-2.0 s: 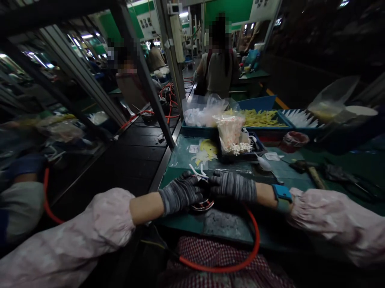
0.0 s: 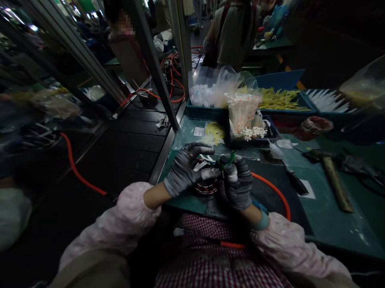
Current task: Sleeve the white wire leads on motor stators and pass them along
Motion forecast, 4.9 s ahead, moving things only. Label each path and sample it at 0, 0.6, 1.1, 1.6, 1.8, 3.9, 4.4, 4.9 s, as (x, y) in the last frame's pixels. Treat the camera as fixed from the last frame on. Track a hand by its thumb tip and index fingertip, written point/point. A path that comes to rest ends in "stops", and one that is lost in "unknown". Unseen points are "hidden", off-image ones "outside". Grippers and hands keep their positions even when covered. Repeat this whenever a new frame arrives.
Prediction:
motor stator with white leads and orange cable: (206, 178) (202, 175) (204, 174) (207, 176) (207, 176) (224, 190) (226, 189) (236, 184)
left hand: (216, 169)/(210, 156) (202, 144)/(201, 146) (198, 147)/(193, 145) (208, 193)/(217, 181) (207, 195)/(215, 184) (220, 202)/(213, 174) (230, 204)/(218, 174) (230, 194)/(233, 171)
right hand: (228, 161)/(223, 158) (215, 175)/(209, 171) (216, 174)/(211, 170) (227, 169)/(228, 155) (227, 164)/(223, 158) unknown

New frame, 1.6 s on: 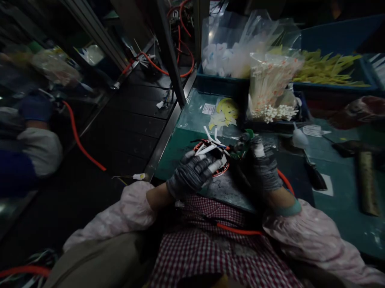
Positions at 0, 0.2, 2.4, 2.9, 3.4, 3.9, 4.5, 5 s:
motor stator with white leads and orange cable: (212, 158) (211, 159) (229, 176) (232, 175) (243, 171) (214, 154) stops
left hand: (211, 176)/(223, 165) (210, 178)/(219, 167) (222, 186)/(219, 158) (234, 190)/(225, 158) (235, 180)/(242, 157) (211, 163)/(212, 134) (206, 171)/(216, 165) (211, 173)/(217, 164)

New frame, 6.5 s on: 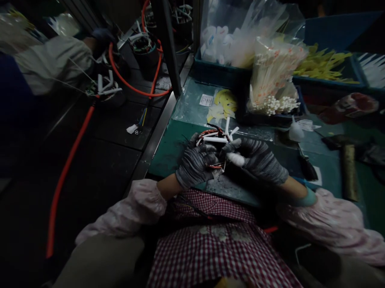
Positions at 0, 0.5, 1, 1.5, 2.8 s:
left hand: (221, 169)/(216, 164) (220, 169)/(217, 163) (219, 168)/(220, 160) (209, 166)/(214, 161) (213, 175)/(207, 165)
right hand: (224, 156)/(223, 154) (226, 155)/(223, 152) (221, 181)/(219, 178) (223, 138)/(225, 124) unknown

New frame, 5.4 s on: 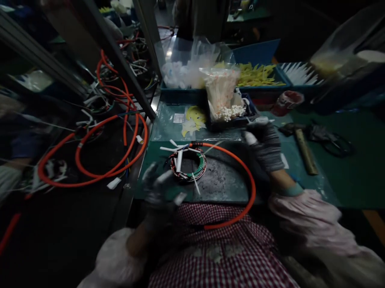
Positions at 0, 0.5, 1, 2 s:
motor stator with white leads and orange cable: (188, 163) (191, 162) (194, 177) (212, 174)
white zip tie: (212, 147) (213, 149) (231, 184) hidden
white zip tie: (196, 185) (194, 178) (208, 209) (216, 205)
small translucent glue bottle: hidden (267, 127) (219, 195) (225, 195)
left hand: (181, 186)/(171, 170) (188, 157)/(186, 151) (194, 184)/(189, 168) (207, 173)/(209, 159)
right hand: (244, 131)/(246, 128) (260, 130)/(261, 129) (215, 199)/(210, 186) (218, 194)/(217, 186)

